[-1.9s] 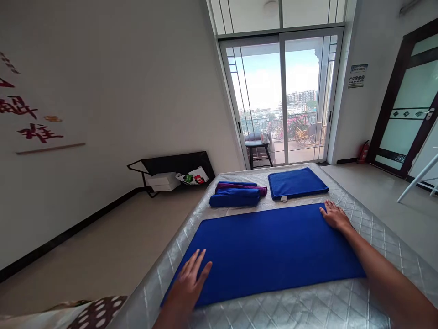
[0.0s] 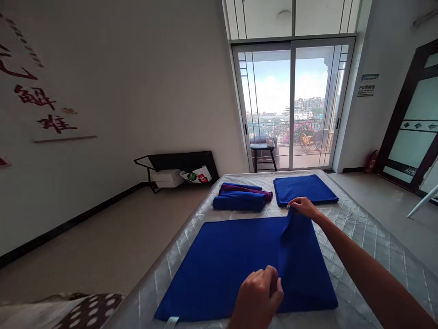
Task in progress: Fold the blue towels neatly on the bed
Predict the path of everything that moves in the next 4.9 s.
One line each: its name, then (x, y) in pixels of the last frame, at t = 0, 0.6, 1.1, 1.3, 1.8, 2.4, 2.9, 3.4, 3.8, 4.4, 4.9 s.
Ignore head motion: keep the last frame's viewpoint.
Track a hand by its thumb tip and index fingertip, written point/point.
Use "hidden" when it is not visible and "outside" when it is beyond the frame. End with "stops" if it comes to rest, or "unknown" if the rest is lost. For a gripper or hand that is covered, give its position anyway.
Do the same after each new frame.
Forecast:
blue towel: (250, 260) (224, 269) (225, 270) (227, 266) (237, 266) outside hidden (277, 290) (279, 284) (280, 294) outside
left hand: (273, 278)/(275, 286) (164, 307)/(160, 320) (160, 308)/(168, 301) (159, 309)/(170, 299) (161, 253)/(175, 230) (194, 218)/(203, 202) (321, 303)/(344, 283) (217, 305)/(225, 302) (215, 315)/(221, 311) (213, 318)/(216, 306) outside/(159, 310)
right hand: (290, 203)/(286, 204) (206, 222)/(201, 223) (207, 218)/(202, 219) (217, 209)/(213, 209) (304, 178)/(302, 174) (390, 204)/(368, 194) (416, 144)/(416, 138) (252, 230)/(255, 217) outside outside outside

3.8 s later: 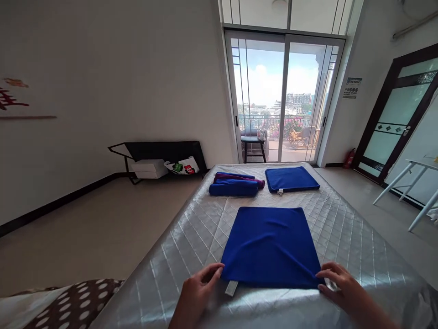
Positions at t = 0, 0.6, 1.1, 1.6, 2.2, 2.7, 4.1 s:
blue towel: (272, 244) (272, 246) (271, 270) (265, 306) (267, 234) (264, 219) (263, 235)
left hand: (223, 267)/(225, 267) (223, 267)/(222, 263) (187, 265)/(189, 252) unknown
right hand: (319, 282)/(314, 275) (323, 293)/(317, 290) (362, 264)/(347, 254) (419, 275)/(390, 256) (325, 181)/(320, 185) (311, 228)/(305, 231) (280, 209)/(282, 201)

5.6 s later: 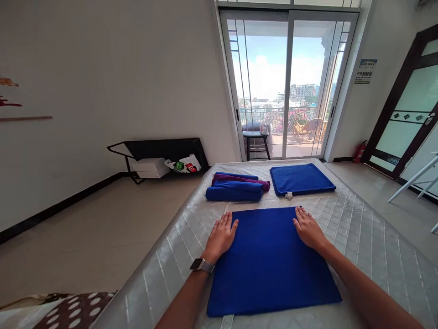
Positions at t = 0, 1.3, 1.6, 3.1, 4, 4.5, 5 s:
left hand: (235, 223)/(232, 212) (296, 222)/(290, 211) (250, 221)/(244, 211) (239, 234)/(231, 222) (240, 234)/(232, 221) (304, 247)/(296, 231) (236, 273)/(228, 251)

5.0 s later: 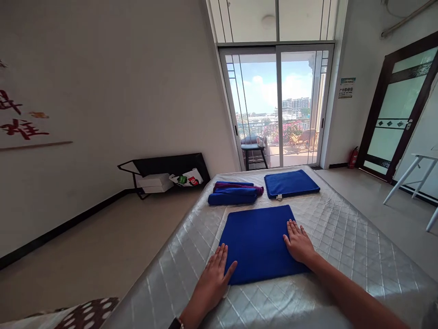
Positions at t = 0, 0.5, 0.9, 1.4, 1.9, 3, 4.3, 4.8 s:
left hand: (233, 263)/(226, 247) (235, 265)/(229, 249) (232, 264)/(227, 250) (295, 254)/(295, 239) (232, 280)/(231, 260) (238, 281)/(237, 274) (236, 231)/(228, 223) (236, 233)/(229, 223)
right hand: (283, 234)/(287, 222) (286, 258)/(291, 240) (284, 259)/(290, 242) (287, 262)/(286, 244) (287, 260)/(290, 243) (280, 228)/(283, 218) (282, 226)/(284, 217) (279, 214)/(282, 207)

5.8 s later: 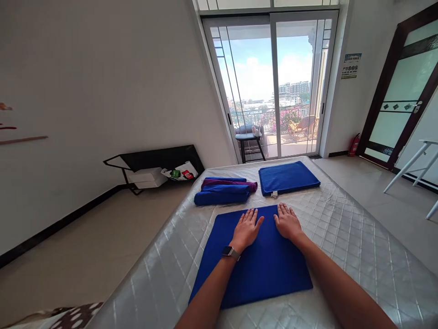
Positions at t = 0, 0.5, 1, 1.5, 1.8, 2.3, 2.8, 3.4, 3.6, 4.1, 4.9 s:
left hand: (259, 219)/(257, 210) (230, 224)/(222, 216) (231, 223)/(222, 215) (230, 226)/(224, 215) (237, 221)/(230, 212) (266, 230)/(262, 219) (233, 236)/(223, 225) (233, 235)/(224, 224) (231, 237)/(224, 224) (234, 234)/(223, 223) (228, 259)/(223, 241)
right hand: (274, 214)/(278, 204) (276, 213)/(279, 203) (277, 221)/(282, 209) (276, 223)/(281, 211) (276, 223)/(280, 211) (277, 224)/(280, 212) (277, 223)/(281, 211) (279, 235)/(282, 220) stops

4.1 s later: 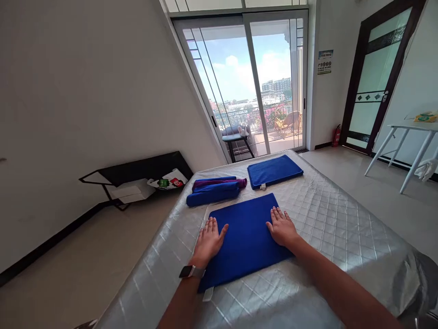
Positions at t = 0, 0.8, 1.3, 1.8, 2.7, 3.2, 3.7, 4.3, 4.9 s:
left hand: (228, 226)/(217, 218) (225, 248)/(219, 234) (223, 250)/(216, 235) (224, 247)/(217, 232) (223, 258)/(216, 241) (224, 260)/(219, 241) (223, 257)/(221, 240) (251, 224)/(246, 214) (223, 227)/(213, 221)
right hand: (266, 221)/(270, 209) (267, 221)/(271, 208) (270, 229)/(273, 216) (270, 236)/(274, 220) (270, 237)/(275, 220) (265, 215)/(269, 203) (264, 215)/(269, 204) (265, 216)/(269, 204) (266, 209)/(270, 199)

